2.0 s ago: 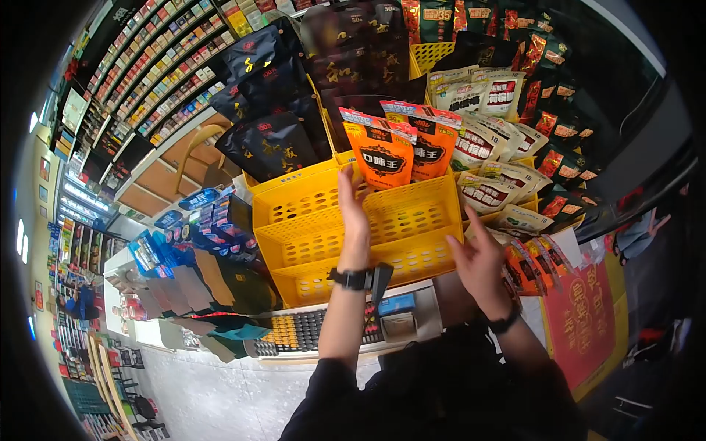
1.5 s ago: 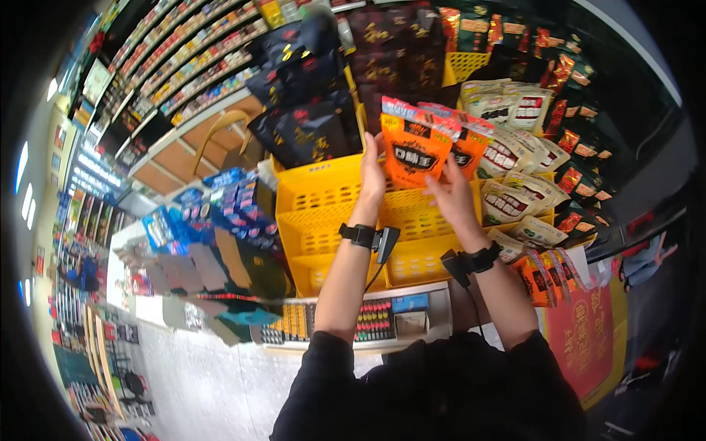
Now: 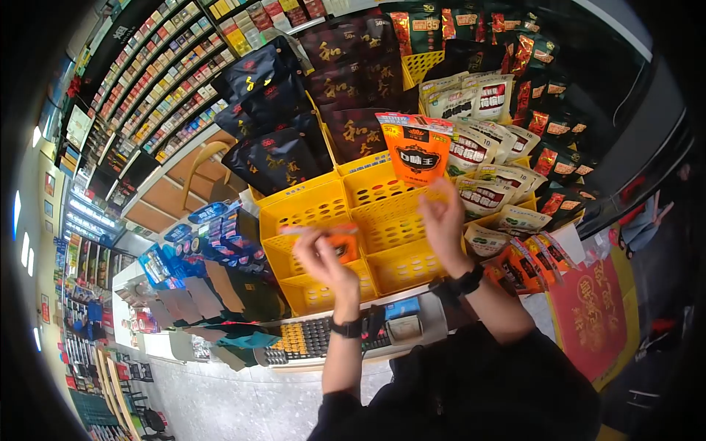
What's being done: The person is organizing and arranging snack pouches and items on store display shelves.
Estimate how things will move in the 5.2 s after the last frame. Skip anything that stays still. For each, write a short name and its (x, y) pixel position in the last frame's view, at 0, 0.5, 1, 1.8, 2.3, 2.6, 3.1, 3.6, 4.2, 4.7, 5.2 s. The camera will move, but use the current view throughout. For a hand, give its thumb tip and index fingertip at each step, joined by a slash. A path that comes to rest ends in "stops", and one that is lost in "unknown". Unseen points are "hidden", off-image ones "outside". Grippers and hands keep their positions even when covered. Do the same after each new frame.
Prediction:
orange snack pouch: (334, 243) (334, 243) (334, 243) (334, 243) (334, 243) (334, 243) (334, 243) (334, 243) (334, 243) (312, 233) (307, 198)
orange snack pouch: (418, 149) (420, 145) (418, 170) (321, 326) (327, 287) (341, 287) (393, 171) (408, 148) stops
left hand: (323, 238)/(319, 230) (379, 137)/(381, 133) (370, 198)/(370, 166) (299, 349)/(304, 333) (330, 324)/(326, 320) (333, 331)/(328, 324) (346, 200)/(344, 188) (367, 151)/(386, 160) (311, 234)/(324, 228) (281, 244)/(300, 235) (271, 232)/(278, 209)
right hand: (420, 195)/(434, 178) (429, 171)/(449, 146) (461, 195)/(477, 161) (364, 333)/(363, 293) (355, 314)/(350, 272) (376, 310)/(373, 269) (427, 199)/(429, 189) (432, 167)/(440, 152) (412, 205)/(416, 192) (341, 233)/(343, 207) (348, 219)/(354, 179)

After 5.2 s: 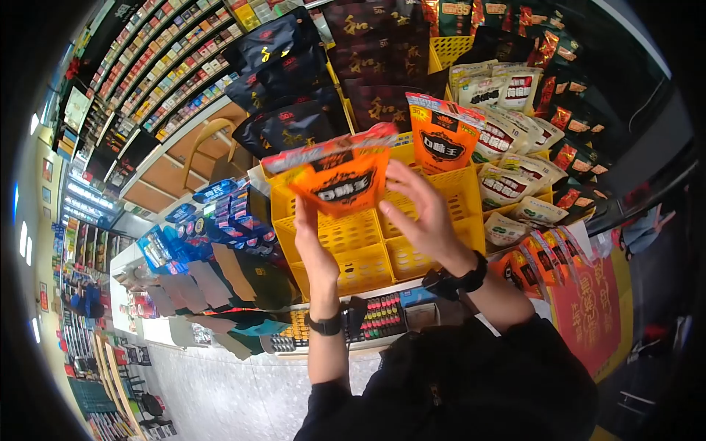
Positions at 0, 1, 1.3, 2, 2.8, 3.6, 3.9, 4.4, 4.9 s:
orange snack pouch: (336, 176) (399, 150) stops
orange snack pouch: (512, 272) (512, 272) (512, 272) (512, 272) (518, 278) (479, 215) (453, 200) (455, 191) (455, 191)
left hand: (293, 214)/(298, 188) (413, 87)/(411, 86) (417, 89)/(412, 86) (333, 151)/(338, 142) (515, 267)/(513, 245) (449, 209)/(447, 187) (424, 188)/(417, 179) (424, 194)/(415, 184) (517, 242)/(512, 234)
right hand: (384, 201)/(392, 159) (466, 145)/(469, 139) (467, 139)/(470, 129) (438, 178)/(441, 155) (515, 308)/(526, 295) (493, 246)/(493, 218) (473, 231)/(475, 203) (482, 249)/(492, 223) (524, 291)/(539, 285)

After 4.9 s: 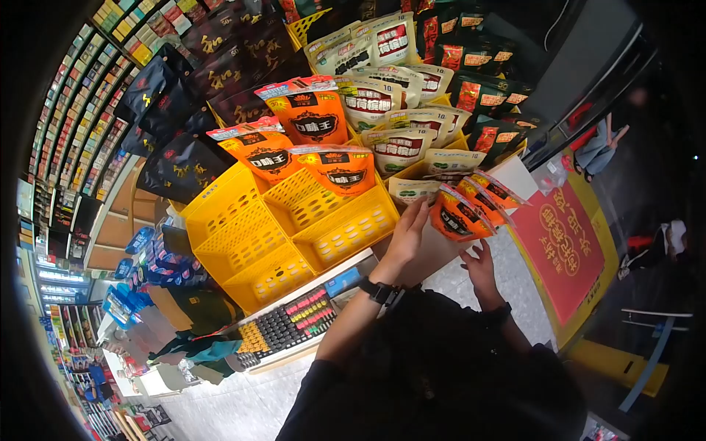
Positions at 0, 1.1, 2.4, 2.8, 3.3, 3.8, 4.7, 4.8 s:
orange snack pouch: (457, 217) (283, 203) (294, 196) stops
orange snack pouch: (479, 202) (479, 202) (479, 202) (479, 202) (479, 202) (479, 202) (443, 239) (426, 242)
left hand: (424, 202)/(422, 194) (231, 219)/(252, 194) (259, 172)/(263, 156) (246, 201)/(258, 183) (249, 217)/(257, 204) (424, 238)/(419, 235) (411, 242)/(404, 217) (389, 242)/(378, 216)
right hand: (459, 248)/(477, 237) (334, 200)/(346, 204) (371, 172)/(376, 162) (331, 216)/(336, 194) (350, 226)/(358, 201) (481, 236)/(502, 230) (479, 255)/(476, 247) (456, 248)/(453, 239)

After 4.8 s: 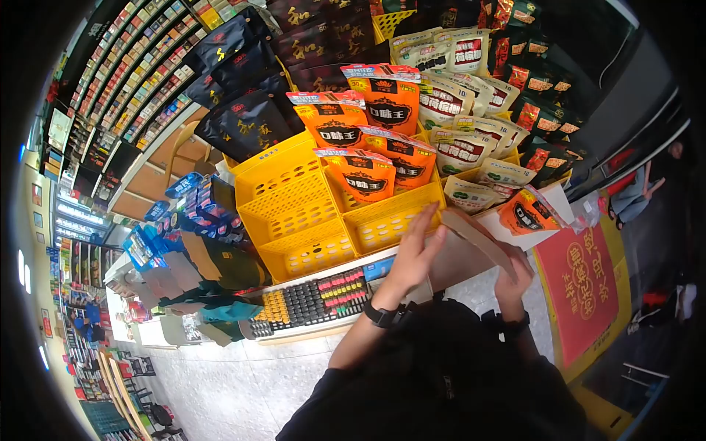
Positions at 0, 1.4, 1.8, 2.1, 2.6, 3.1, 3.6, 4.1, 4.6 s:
orange snack pouch: (478, 238) (421, 211) (421, 211) (421, 211) (421, 211) (421, 211) (421, 211) (422, 212) (415, 215)
orange snack pouch: (529, 213) (529, 213) (520, 228) (505, 258) (426, 247) (376, 230) (382, 228) stops
left hand: (446, 231)/(437, 206) (463, 238)/(458, 241) (503, 239)/(491, 217) (498, 255)/(488, 232) (377, 229)/(368, 202) (324, 203)/(347, 192) (388, 188)/(392, 177) (396, 192)/(396, 188) (319, 195)/(333, 189)
right hand: (501, 250)/(501, 241) (541, 224)/(553, 215) (540, 249)/(537, 246) (523, 269)/(519, 267) (443, 251)/(434, 241) (403, 236)/(404, 238) (449, 237)/(455, 227) (452, 212)/(454, 207) (433, 233)/(442, 220)

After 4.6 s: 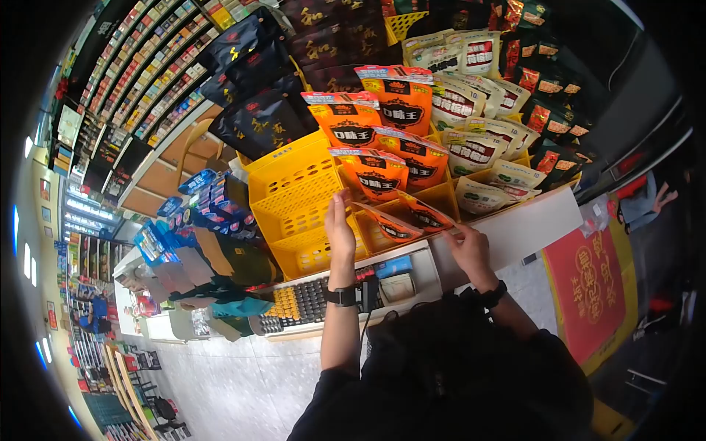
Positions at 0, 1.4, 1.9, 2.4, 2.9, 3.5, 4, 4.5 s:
cream snack pouch: (482, 197) (482, 197) (482, 197) (482, 197) (481, 196) (511, 211) (467, 256) (450, 256)
left hand: (333, 193)/(346, 188) (345, 226)/(338, 217) (397, 272)/(399, 281) (475, 263)/(471, 268) (471, 258)/(466, 262) (503, 230)/(494, 228) (458, 271)/(462, 272) (445, 254)/(437, 260)
right hand: (444, 233)/(453, 221) (442, 246)/(442, 235) (486, 247)/(486, 240) (525, 222)/(522, 216) (499, 201)/(497, 190) (534, 209)/(532, 201) (503, 274)/(492, 265) (524, 188)/(524, 175)

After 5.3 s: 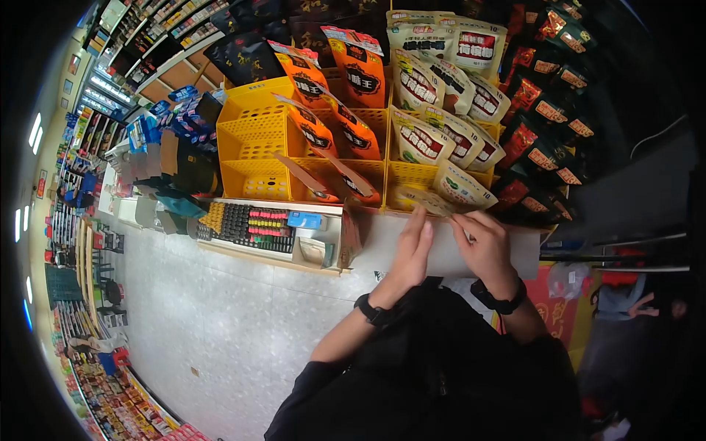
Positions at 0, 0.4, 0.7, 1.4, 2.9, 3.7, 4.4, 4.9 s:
cream snack pouch: (430, 202) (369, 225) (362, 228) (364, 237) stops
cream snack pouch: (463, 186) (463, 186) (463, 186) (471, 193) (525, 267) (540, 259) (535, 254) (535, 254)
left hand: (431, 224)/(422, 203) (369, 249)/(368, 222) (378, 248)/(356, 223) (451, 216)/(451, 215) (533, 253)/(524, 260) (456, 202)/(463, 208) (426, 192)/(439, 199) (449, 210)/(456, 218)
right hand: (456, 220)/(457, 216) (391, 245)/(389, 234) (379, 264)/(370, 247) (500, 214)/(502, 211) (529, 294)/(530, 291) (550, 237)/(567, 226) (567, 264)/(572, 281) (553, 272)/(556, 270)

